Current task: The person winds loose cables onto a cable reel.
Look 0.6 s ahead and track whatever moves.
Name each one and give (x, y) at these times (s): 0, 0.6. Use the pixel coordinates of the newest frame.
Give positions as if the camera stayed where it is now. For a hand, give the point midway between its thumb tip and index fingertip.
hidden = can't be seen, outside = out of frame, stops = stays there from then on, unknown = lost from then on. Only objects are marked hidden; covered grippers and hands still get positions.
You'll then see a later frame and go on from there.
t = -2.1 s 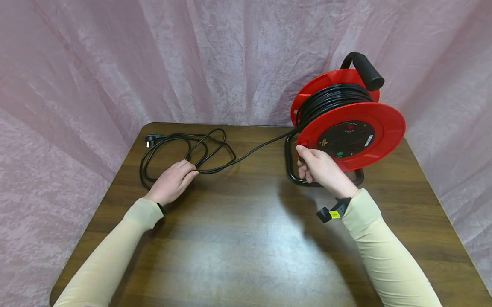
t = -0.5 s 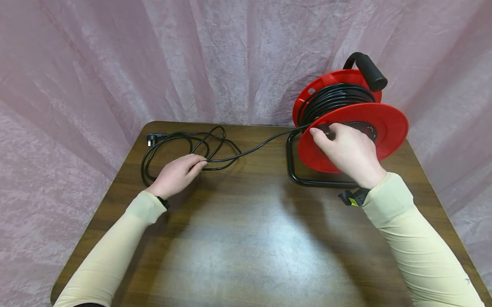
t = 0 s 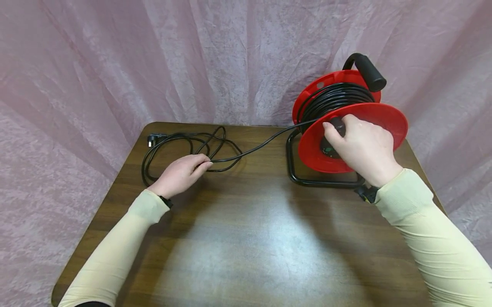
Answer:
left hand: (210, 165) (217, 155)
right hand: (335, 132) (361, 122)

